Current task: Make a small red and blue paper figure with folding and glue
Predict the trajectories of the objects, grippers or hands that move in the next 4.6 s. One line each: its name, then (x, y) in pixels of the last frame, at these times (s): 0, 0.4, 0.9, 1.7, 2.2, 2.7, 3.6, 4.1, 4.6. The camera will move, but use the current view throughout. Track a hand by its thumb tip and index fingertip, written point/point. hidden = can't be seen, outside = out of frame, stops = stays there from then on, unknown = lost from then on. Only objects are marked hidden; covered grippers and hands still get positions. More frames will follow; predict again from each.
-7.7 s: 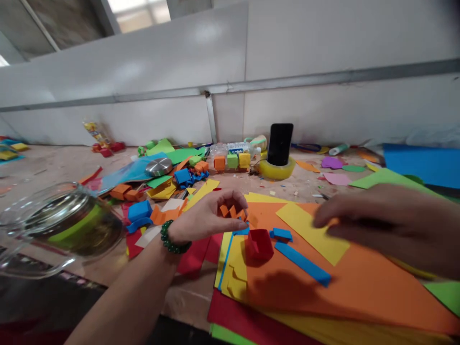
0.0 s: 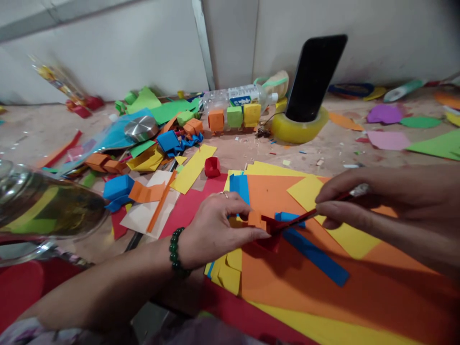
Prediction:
orange zigzag paper strip: (255, 221) (257, 224) (255, 225) (257, 227) (253, 224) (254, 229) (255, 232) (252, 232) hidden
red pencil: hidden (308, 200) (305, 209) (307, 199) (304, 212) (300, 210) (302, 200) (303, 208) (305, 213)
left hand: (271, 235)/(256, 226) (270, 238)/(264, 224) (269, 238)/(263, 220) (268, 234)/(260, 224) (269, 236)/(264, 223) (273, 265)/(264, 231) (270, 251)/(275, 217) (279, 264)/(270, 220) (266, 238)/(257, 239)

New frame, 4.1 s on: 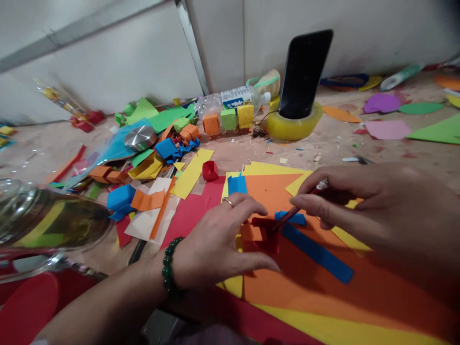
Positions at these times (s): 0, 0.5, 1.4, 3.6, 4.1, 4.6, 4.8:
orange zigzag paper strip: (251, 233) hidden hidden (256, 231) (262, 243) stops
red pencil: (298, 206) (303, 212) (311, 209) (367, 209) outside stops
left hand: (278, 265)/(268, 220) (265, 239)/(257, 240) (260, 236)/(264, 240) (253, 260)/(261, 193) unknown
right hand: (295, 197)/(303, 208) (298, 203)/(304, 217) (300, 202)/(304, 214) (387, 223)/(345, 222) (360, 246)/(345, 231) (317, 264)/(310, 217) (275, 254)/(272, 201)

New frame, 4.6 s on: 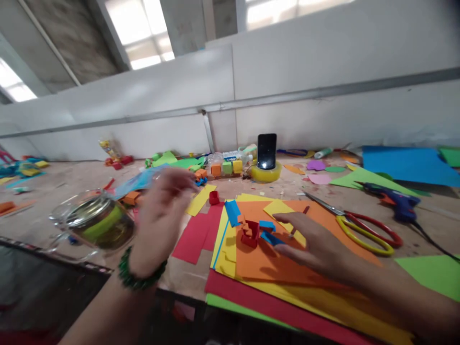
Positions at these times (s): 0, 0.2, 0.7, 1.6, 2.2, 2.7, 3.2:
larger red paper box: (249, 234) (249, 234) (251, 229) (256, 236) (260, 244) (261, 246) (244, 226)
orange zigzag paper strip: (246, 228) (246, 228) (256, 215) (262, 233) (272, 237) (267, 243) (249, 222)
left hand: (216, 195)/(213, 190) (246, 262)/(237, 225) (267, 251)/(250, 204) (254, 256)/(268, 206) (262, 261)/(271, 213) (258, 265)/(272, 218) (238, 240)/(255, 205)
right hand: (277, 243)/(274, 219) (257, 247)/(253, 213) (254, 236)/(257, 211) (274, 230)/(268, 227) (273, 247)/(272, 234) (273, 215)/(267, 225) (272, 237)/(262, 223)

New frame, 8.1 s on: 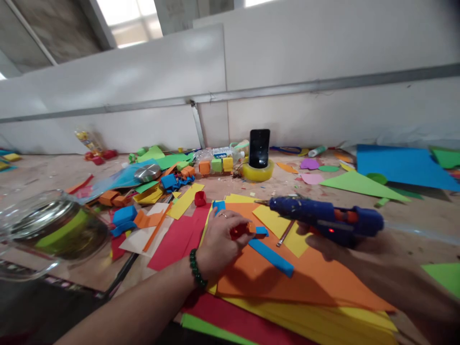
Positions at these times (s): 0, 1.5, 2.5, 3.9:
larger red paper box: (239, 231) (236, 226) (149, 229) (234, 227)
orange zigzag paper strip: (249, 229) (250, 226) (179, 229) (242, 248)
blue hot glue gun: (327, 218) (374, 198) stops
smaller red paper box: (201, 198) (201, 198) (203, 200) (243, 256)
left hand: (252, 233)/(252, 228) (239, 242)/(237, 226) (154, 245)/(159, 226) (238, 242)/(240, 223)

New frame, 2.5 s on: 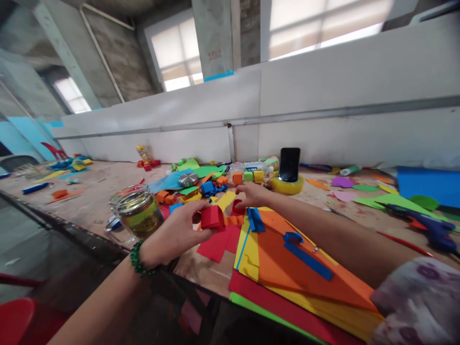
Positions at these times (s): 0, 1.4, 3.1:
larger red paper box: (211, 218) (275, 227) (277, 234)
orange zigzag paper strip: (233, 220) (284, 245) (284, 247)
red pencil: (325, 236) (325, 236) (346, 228)
smaller red paper box: (238, 206) (283, 254) (283, 254)
left hand: (216, 229)/(217, 216) (280, 239)/(279, 224) (283, 244)/(280, 226)
right hand: (237, 202)/(235, 195) (373, 232)/(370, 230) (315, 226)/(318, 232)

